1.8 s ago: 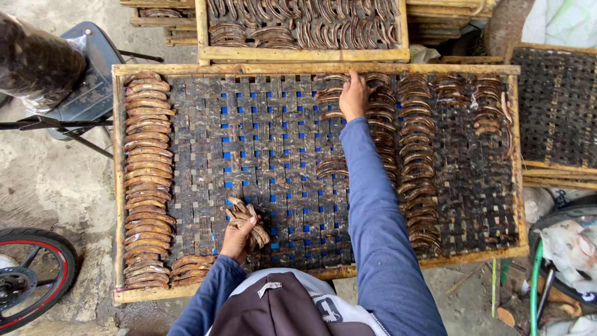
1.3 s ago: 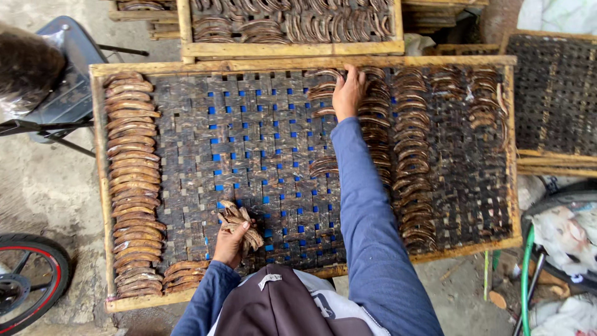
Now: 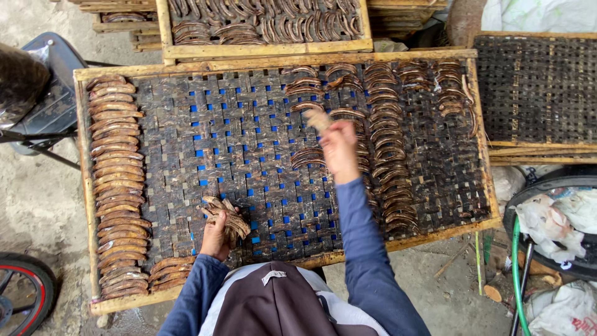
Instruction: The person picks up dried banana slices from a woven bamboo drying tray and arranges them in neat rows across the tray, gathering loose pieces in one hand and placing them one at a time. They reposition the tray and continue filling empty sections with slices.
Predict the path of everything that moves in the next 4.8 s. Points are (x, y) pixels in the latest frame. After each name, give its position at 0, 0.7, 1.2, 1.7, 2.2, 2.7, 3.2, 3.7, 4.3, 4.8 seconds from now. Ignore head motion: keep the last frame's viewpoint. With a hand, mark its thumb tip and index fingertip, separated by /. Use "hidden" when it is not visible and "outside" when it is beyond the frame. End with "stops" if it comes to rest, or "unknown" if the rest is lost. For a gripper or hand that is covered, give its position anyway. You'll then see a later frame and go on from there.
bunch of dried banana slices: (227, 218) (240, 213) (244, 209) (241, 212) (245, 222) (255, 245) (258, 243) (278, 241) (313, 236) (292, 230)
dried banana slice: (341, 68) (341, 68) (352, 63) (312, 109) (259, 233) hidden hidden hidden hidden hidden
dried banana slice: hidden hidden hidden hidden (367, 237) (367, 237) (372, 220) (372, 219) (344, 221) hidden
left hand: (224, 211)/(233, 208) (245, 208)/(244, 205) (247, 205)/(247, 202) (245, 208)/(247, 204) (253, 222)/(249, 213) (264, 244)/(256, 231) (265, 236)/(259, 231) (284, 234)/(281, 230) (313, 236)/(317, 229) (294, 222)/(296, 219)
right hand: (327, 134)/(335, 126) (320, 99)/(320, 95) (331, 58)/(339, 49) (317, 120)/(320, 119) (263, 237)/(265, 234) (351, 248)/(353, 240) (355, 235)/(361, 229) (353, 239)/(359, 233) (355, 234)/(362, 230) (347, 220)/(351, 206)

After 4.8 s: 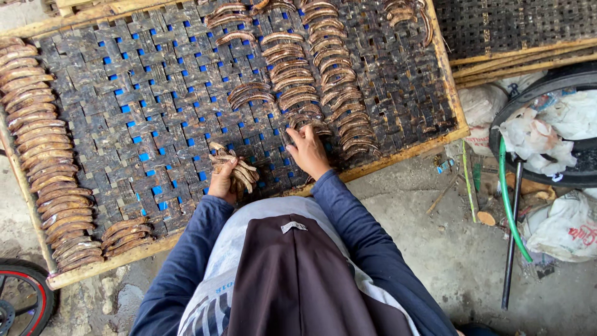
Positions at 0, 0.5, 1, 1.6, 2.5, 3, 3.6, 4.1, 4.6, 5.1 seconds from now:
dried banana slice: (312, 129) (311, 125) (319, 123) (244, 165) hidden hidden hidden hidden hidden hidden
dried banana slice: hidden hidden (296, 99) (296, 99) (296, 99) (292, 85) (292, 87) (226, 153) hidden hidden
right hand: (287, 146)/(289, 130) (310, 135)/(313, 135) (328, 125)/(331, 122) (251, 166)/(250, 159) (245, 154)/(243, 153) (277, 105)/(287, 97) (306, 92)/(308, 85) (241, 163)/(237, 155) (283, 86)/(279, 77) (283, 90)/(284, 79)

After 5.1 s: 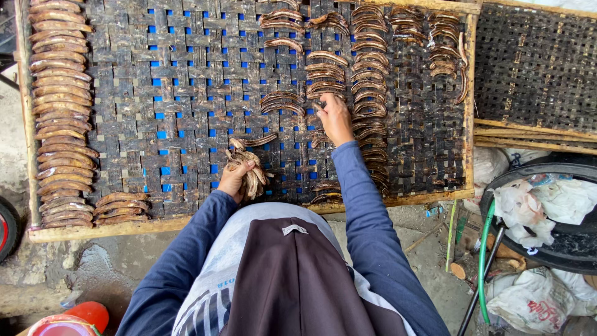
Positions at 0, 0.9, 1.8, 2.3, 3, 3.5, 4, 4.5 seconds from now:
dried banana slice: (260, 141) (260, 141) (260, 141) (274, 140) hidden hidden hidden hidden
dried banana slice: hidden hidden hidden hidden (382, 181) (381, 179) (379, 168) (380, 162)
right hand: (319, 111)/(323, 101) (334, 88)/(335, 76) (309, 70)/(305, 61) (274, 142)/(275, 140) (294, 175)/(290, 165) (375, 184)/(377, 177) (387, 168)/(387, 169) (380, 159)/(377, 155)

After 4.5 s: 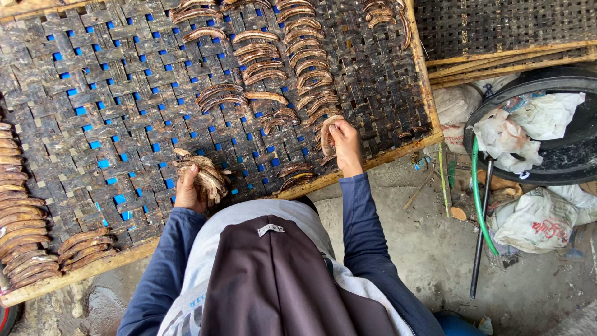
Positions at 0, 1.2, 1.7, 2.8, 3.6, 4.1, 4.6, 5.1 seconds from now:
dried banana slice: hidden (330, 138) (328, 131) (206, 145) hidden hidden hidden hidden
dried banana slice: hidden hidden hidden (313, 117) (311, 96) (319, 101) (314, 96) (323, 100)
right hand: (331, 127)/(328, 124) (241, 155)/(242, 153) (311, 138)/(321, 128) (237, 147)/(239, 137) (309, 108)/(306, 102) (316, 115)/(317, 111) (298, 110)/(303, 104) (326, 105)/(331, 101)

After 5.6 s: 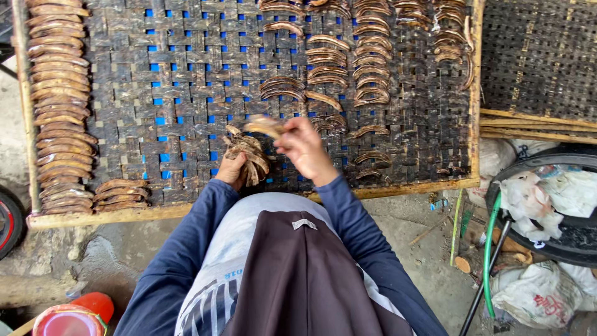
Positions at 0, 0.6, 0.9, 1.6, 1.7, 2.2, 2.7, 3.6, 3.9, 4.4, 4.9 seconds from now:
dried banana slice: (264, 127) (250, 145) (252, 146) hidden hidden hidden hidden hidden hidden hidden hidden
dried banana slice: (370, 130) (370, 130) (370, 130) (362, 131) (363, 132) (368, 131) (365, 130) (251, 150) hidden hidden hidden
dried banana slice: (371, 100) (371, 100) (371, 100) (371, 100) (371, 100) (371, 100) (371, 100) (371, 100) (371, 100) (374, 89) (374, 81)
right hand: (288, 139)/(290, 130) (261, 153)/(263, 149) (260, 151)/(262, 150) (367, 127)/(370, 121) (362, 131)/(369, 128) (370, 135)/(369, 125) (364, 129)/(364, 128) (258, 156)/(262, 153) (325, 106)/(324, 107) (353, 94)/(372, 77) (362, 94)/(360, 74)

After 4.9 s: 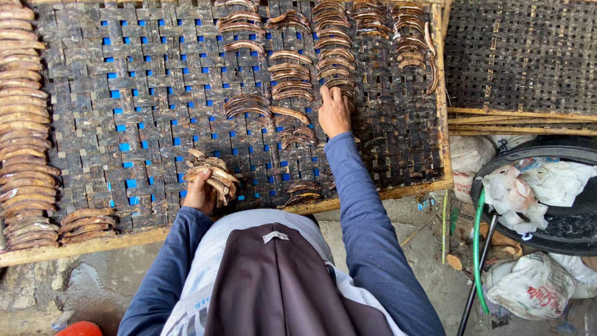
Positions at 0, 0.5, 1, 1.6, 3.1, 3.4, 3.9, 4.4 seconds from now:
dried banana slice: (338, 92) (339, 86) (327, 95) (213, 173) (210, 182) hidden hidden hidden
dried banana slice: hidden hidden hidden (335, 93) (335, 93) (335, 93) (341, 88) (321, 97)
right hand: (324, 107)/(320, 88) (322, 104)/(330, 95) (325, 104)/(327, 101) (220, 189)/(221, 178) (204, 172)/(209, 167) (231, 143)/(232, 142) (325, 90)/(333, 91) (320, 109)/(323, 96)

